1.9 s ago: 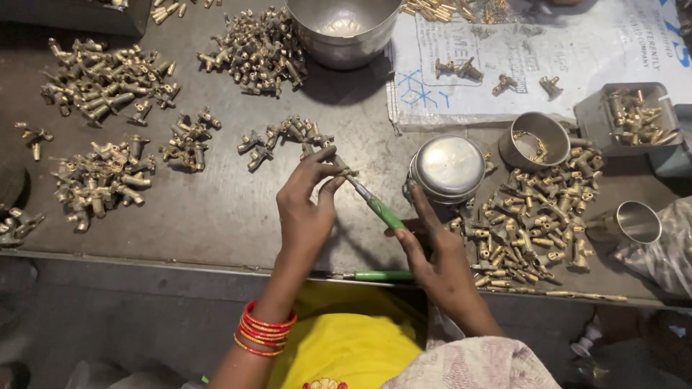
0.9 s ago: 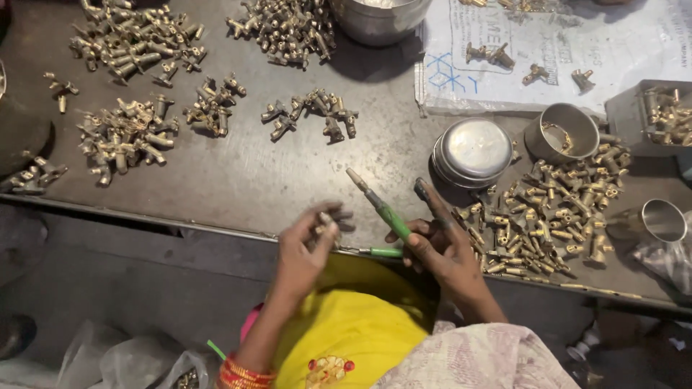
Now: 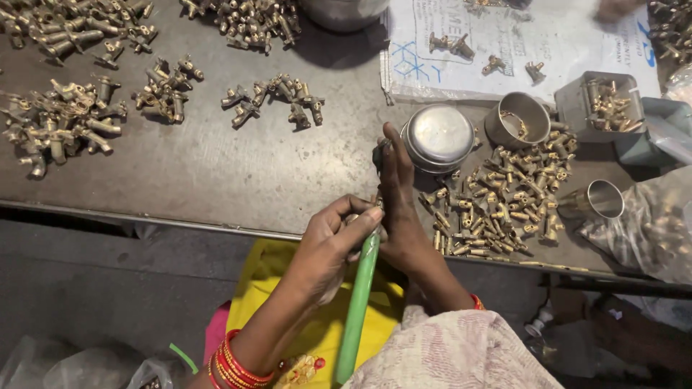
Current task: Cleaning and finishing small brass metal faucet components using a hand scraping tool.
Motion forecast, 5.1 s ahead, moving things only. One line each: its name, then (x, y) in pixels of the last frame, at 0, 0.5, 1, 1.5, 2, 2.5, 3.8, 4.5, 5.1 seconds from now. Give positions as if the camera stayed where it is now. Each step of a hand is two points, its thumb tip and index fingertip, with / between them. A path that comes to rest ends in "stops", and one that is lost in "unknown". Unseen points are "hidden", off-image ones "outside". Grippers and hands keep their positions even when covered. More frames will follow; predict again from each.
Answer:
green-handled scraping tool: (361, 290) (352, 288) (351, 274) (352, 215) (351, 213) (360, 208) (359, 221) (370, 221) (419, 185)
brass faucet component: hidden hidden hidden (311, 187) (303, 169) (320, 169) (263, 127) (327, 185) (490, 19)
left hand: (374, 213)/(376, 217) (372, 212)/(379, 216) (371, 214)/(375, 213) (340, 179)/(328, 181) (265, 148)/(294, 139) (284, 149)/(311, 144) (258, 135)/(240, 105) (313, 177)/(319, 161) (331, 109)/(315, 99)
right hand: (341, 234)/(389, 142) (349, 215)/(387, 148) (387, 178)/(369, 146) (365, 244)/(378, 188) (368, 242)/(381, 181) (373, 237)/(392, 177) (388, 228)/(372, 188) (390, 234)/(395, 182) (428, 202)/(452, 159)

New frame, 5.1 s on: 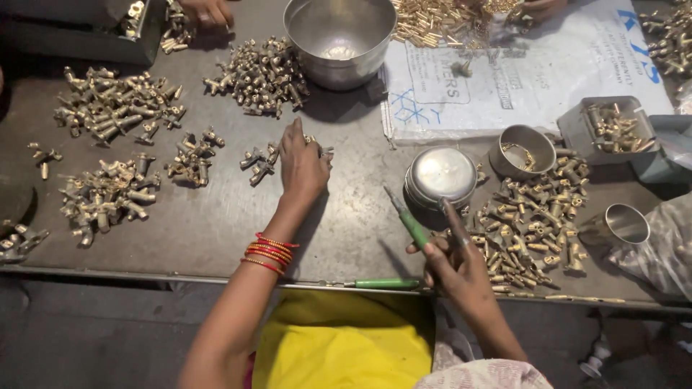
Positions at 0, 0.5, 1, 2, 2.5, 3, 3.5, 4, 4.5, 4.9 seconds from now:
green-handled scraping tool: (416, 230) (385, 237) (400, 245) (402, 246) (401, 249) (399, 252) (387, 255) (366, 261) (367, 262) (358, 288)
brass faucet component: hidden (332, 193) (330, 216) (330, 216) (310, 209) (312, 199) (309, 203) (316, 220) (312, 233) (255, 253)
left hand: (329, 159)/(313, 152) (319, 194)/(322, 182) (323, 146)/(314, 130) (300, 230)/(295, 223) (308, 227)/(302, 215) (306, 218)/(315, 200) (309, 213)/(308, 206) (314, 220)/(310, 200) (313, 231)/(308, 203) (266, 252)/(256, 224)
right hand: (427, 248)/(448, 201) (398, 256)/(417, 205) (415, 266)/(431, 218) (414, 264)/(428, 221) (413, 268)/(428, 226) (412, 270)/(425, 228) (402, 274)/(416, 229) (381, 280)/(394, 232) (385, 278)/(381, 234) (376, 291)/(374, 243)

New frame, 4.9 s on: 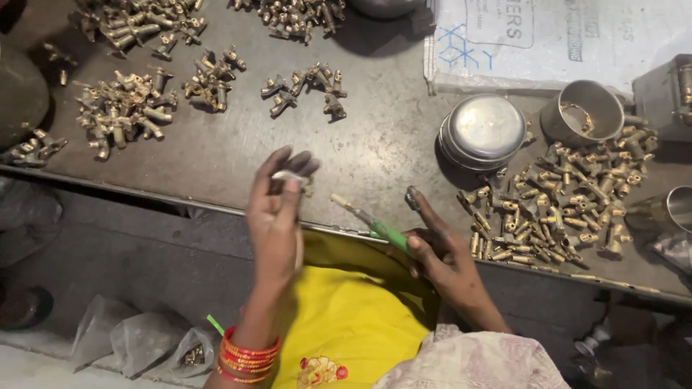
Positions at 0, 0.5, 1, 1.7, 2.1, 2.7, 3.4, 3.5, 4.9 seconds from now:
green-handled scraping tool: (389, 234) (375, 225) (378, 284) (373, 288) (370, 281) (377, 219) (391, 218) (391, 217) (403, 223)
brass faucet component: (292, 179) (333, 204) (371, 227) hidden hidden (316, 164) (346, 167) (349, 168) (359, 188)
left hand: (301, 182)/(294, 152) (354, 202)/(359, 189) (393, 222)/(398, 221) (399, 220)/(407, 222) (395, 220)/(400, 222) (319, 155)/(330, 158) (333, 155)/(336, 133) (335, 155)/(340, 132) (348, 173)/(361, 162)
right hand: (408, 240)/(413, 191) (393, 247)/(411, 188) (389, 222)/(427, 144) (377, 216)/(416, 161) (396, 187)/(394, 146) (395, 242)/(414, 185) (409, 235)/(424, 178) (410, 234)/(420, 177) (427, 237)/(430, 189)

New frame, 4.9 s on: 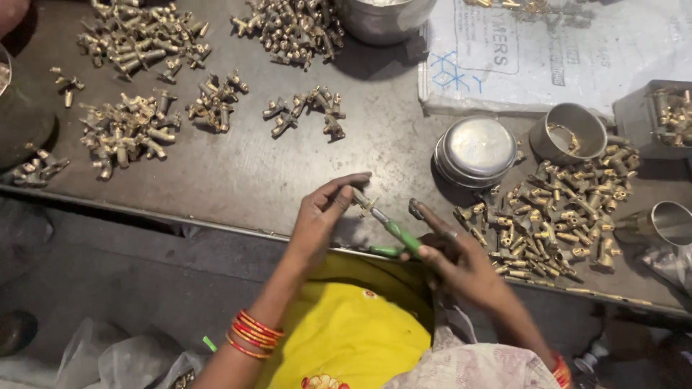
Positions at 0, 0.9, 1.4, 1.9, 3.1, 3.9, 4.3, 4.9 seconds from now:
green-handled scraping tool: (403, 236) (395, 208) (401, 220) (393, 217) (380, 234) (388, 302) (376, 305) (381, 238)
brass faucet component: (362, 201) (543, 38) stops
brass faucet component: (333, 129) (354, 157) (364, 168) (341, 180) hidden hidden hidden (353, 207)
left hand: (350, 186)/(363, 177) (350, 168)/(348, 158) (365, 193)/(359, 187) (344, 174)/(343, 154) (364, 205)/(369, 192) (406, 231)/(409, 235) (404, 230)/(407, 237) (379, 192)/(378, 194)
right hand: (427, 249)/(429, 203) (413, 227)/(430, 176) (425, 230)/(393, 215) (404, 237)/(421, 194) (396, 252)/(409, 195) (377, 240)/(427, 179) (384, 223)/(386, 183) (394, 239)/(415, 180)

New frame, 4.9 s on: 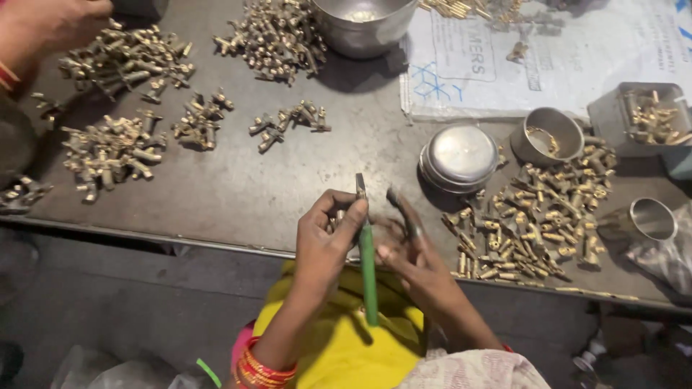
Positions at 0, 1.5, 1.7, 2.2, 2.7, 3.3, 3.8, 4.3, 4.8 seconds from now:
green-handled scraping tool: (367, 251) (371, 234) (371, 238) (375, 239) (376, 243) (426, 207) (410, 215) (397, 223) (368, 230)
brass faucet component: (336, 221) (332, 190) (328, 193) (301, 171) (330, 206) (480, 50) stops
brass faucet component: hidden hidden hidden hidden hidden hidden (319, 158) (295, 157) (315, 186)
brass faucet component: hidden hidden hidden hidden hidden hidden (286, 140) (284, 151) (282, 165)
pair of brass faucet components: hidden hidden hidden hidden hidden (319, 113) (334, 173) (319, 189) (319, 189)
left hand: (363, 205)/(362, 206) (328, 187)/(331, 164) (324, 191)/(324, 168) (298, 172)/(294, 146) (323, 202)/(329, 185) (314, 97)/(306, 82) (340, 169)/(325, 147) (269, 149)/(296, 148) (292, 172)/(316, 180)
right hand: (380, 251)/(398, 192) (391, 252)/(407, 194) (400, 251)/(381, 231) (404, 252)/(400, 202) (395, 258)/(401, 203) (440, 218)/(459, 180) (425, 233)/(437, 193) (413, 241)/(424, 198) (385, 245)/(395, 192)

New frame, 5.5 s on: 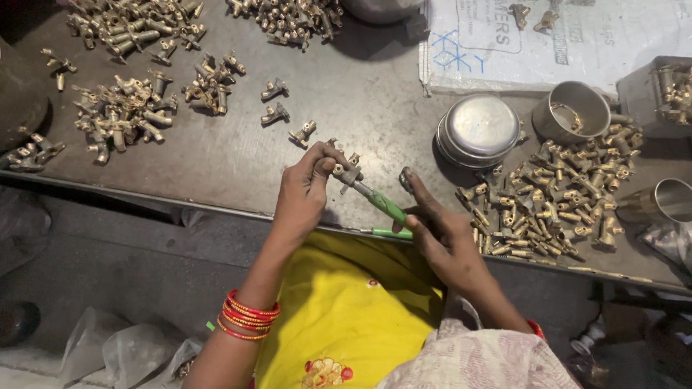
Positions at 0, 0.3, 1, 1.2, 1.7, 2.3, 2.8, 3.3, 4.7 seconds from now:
green-handled scraping tool: (390, 209) (389, 212) (381, 218) (378, 218) (386, 285) (382, 289) (366, 289) (370, 214) (382, 207)
brass faucet component: (346, 175) (345, 173) (360, 198) (364, 205) (374, 223) hidden hidden (336, 190) (339, 163)
left hand: (333, 157)/(342, 165) (343, 164)/(358, 154) (343, 193)/(345, 173) (360, 189)/(363, 178) (400, 217)/(404, 220) (401, 215)/(409, 219) (397, 218)/(399, 225) (364, 171)/(359, 175) (335, 162)/(336, 134)
right hand: (408, 222)/(414, 170) (408, 223)/(419, 176) (395, 237)/(415, 179) (395, 241)/(404, 182) (388, 224)/(419, 141) (385, 216)/(434, 148) (431, 180)/(379, 155) (389, 243)/(393, 194) (403, 230)/(419, 175)

